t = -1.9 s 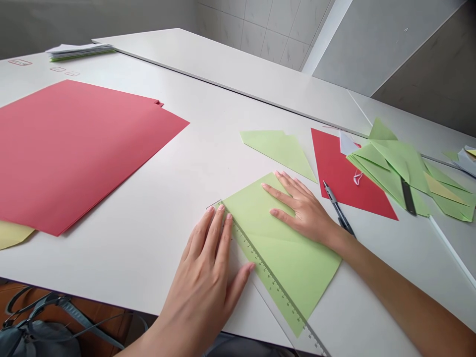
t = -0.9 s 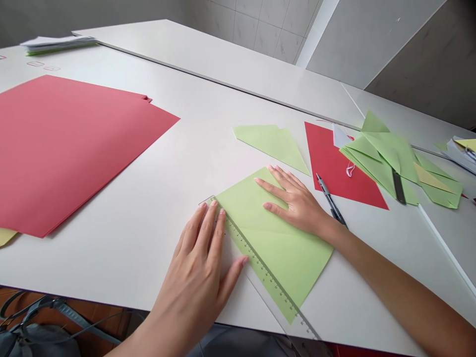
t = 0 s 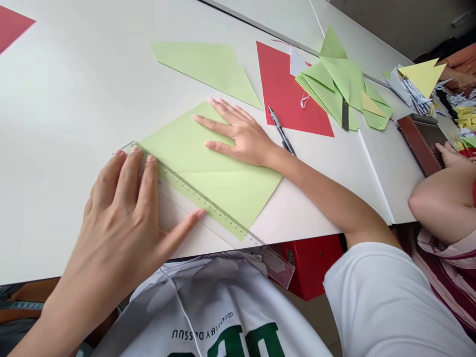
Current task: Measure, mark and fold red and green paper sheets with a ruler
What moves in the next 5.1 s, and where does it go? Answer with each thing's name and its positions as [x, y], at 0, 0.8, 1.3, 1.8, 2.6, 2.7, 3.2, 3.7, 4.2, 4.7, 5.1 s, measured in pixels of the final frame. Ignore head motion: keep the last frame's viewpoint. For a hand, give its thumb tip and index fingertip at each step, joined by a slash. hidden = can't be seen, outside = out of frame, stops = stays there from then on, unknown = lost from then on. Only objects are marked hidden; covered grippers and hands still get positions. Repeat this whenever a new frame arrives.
light green paper sheet: [212, 170] [212, 170] [212, 170] [212, 170] [212, 170] [212, 170] [212, 170] [212, 170] [212, 170] [212, 170] [211, 181]
left hand: [202, 211]/[162, 155] [199, 212]/[158, 154] [199, 212]/[157, 155] [196, 211]/[152, 156] [194, 220]/[134, 165] [195, 220]/[134, 166] [194, 218]/[130, 163] [188, 216]/[127, 159] [187, 215]/[125, 158] [190, 215]/[130, 159] [190, 217]/[128, 161]

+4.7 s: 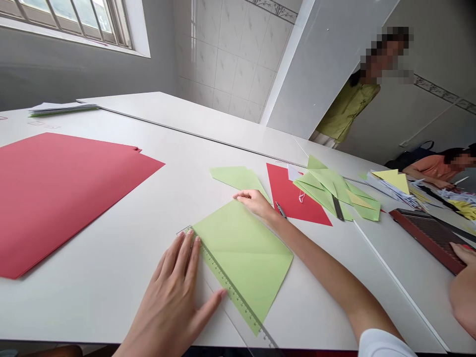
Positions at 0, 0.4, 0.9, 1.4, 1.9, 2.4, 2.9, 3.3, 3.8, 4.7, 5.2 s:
light green paper sheet: [244, 258] [244, 258] [244, 258] [243, 256] [242, 268] [245, 271] [245, 272] [245, 272] [245, 272] [245, 272] [245, 267]
right hand: [233, 196]/[233, 198] [234, 196]/[236, 199] [233, 194]/[237, 199] [243, 188]/[235, 193] [243, 229]/[221, 221] [246, 253]/[218, 256] [244, 258]/[217, 263] [244, 263]/[221, 265] [242, 265]/[221, 265] [242, 266]/[220, 264] [243, 257]/[218, 248]

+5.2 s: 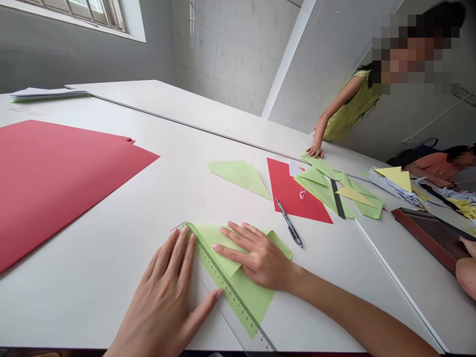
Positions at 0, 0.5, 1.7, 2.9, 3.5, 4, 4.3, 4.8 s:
light green paper sheet: [242, 268] [237, 256] [245, 260] [245, 267] [245, 267] [243, 266] [244, 271] [243, 272]
left hand: [219, 293]/[199, 237] [220, 293]/[199, 235] [223, 295]/[198, 239] [226, 296]/[201, 239] [228, 297]/[202, 238] [220, 287]/[201, 238] stops
right hand: [240, 256]/[214, 247] [251, 223]/[250, 197] [241, 208]/[230, 198] [244, 258]/[218, 260] [245, 258]/[219, 260] [244, 257]/[220, 251] [243, 260]/[218, 256] [242, 262]/[216, 263]

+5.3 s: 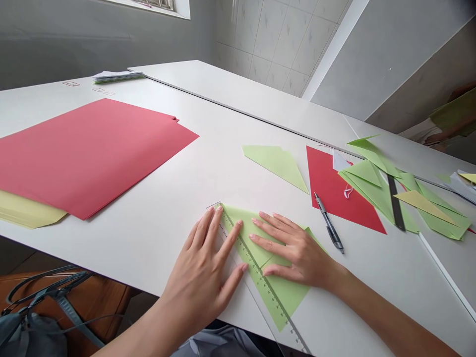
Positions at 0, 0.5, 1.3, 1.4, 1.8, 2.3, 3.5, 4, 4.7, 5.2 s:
light green paper sheet: [273, 258] [272, 257] [273, 257] [274, 258] [274, 258] [272, 259] [271, 255] [272, 254] [270, 253] [270, 248]
left hand: [244, 264]/[243, 223] [244, 264]/[244, 223] [243, 263]/[247, 227] [244, 264]/[248, 227] [243, 264]/[248, 229] [242, 265]/[245, 231] [243, 264]/[248, 230] [243, 263]/[250, 229] [247, 265]/[245, 221] [246, 260]/[253, 224]
right hand: [262, 266]/[250, 238] [260, 261]/[247, 237] [262, 254]/[250, 227] [262, 254]/[251, 225] [252, 233]/[242, 207] [237, 222]/[224, 205] [281, 247]/[253, 229] [281, 242]/[253, 236] stops

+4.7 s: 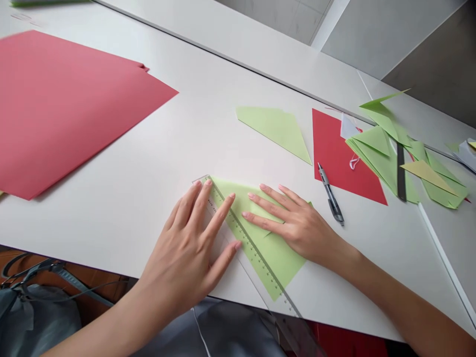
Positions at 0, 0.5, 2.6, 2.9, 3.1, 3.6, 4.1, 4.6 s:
left hand: [237, 243]/[234, 197] [236, 238]/[244, 200] [226, 240]/[244, 202] unknown
right hand: [276, 218]/[243, 215] [279, 216]/[243, 213] [275, 234]/[283, 204] [302, 226]/[280, 214] [271, 240]/[252, 219] [267, 245]/[247, 226] stops

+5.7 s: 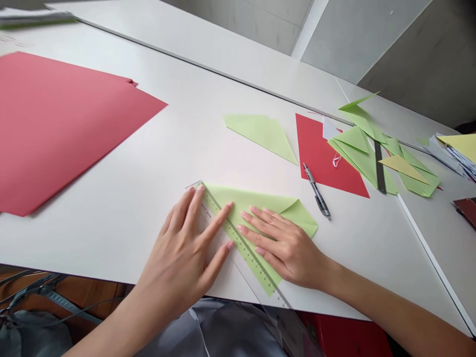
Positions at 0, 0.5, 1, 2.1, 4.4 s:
right hand: [259, 246]/[238, 230] [258, 249]/[234, 232] [231, 226]/[223, 193] [213, 205]/[204, 187] [287, 217]/[281, 193]

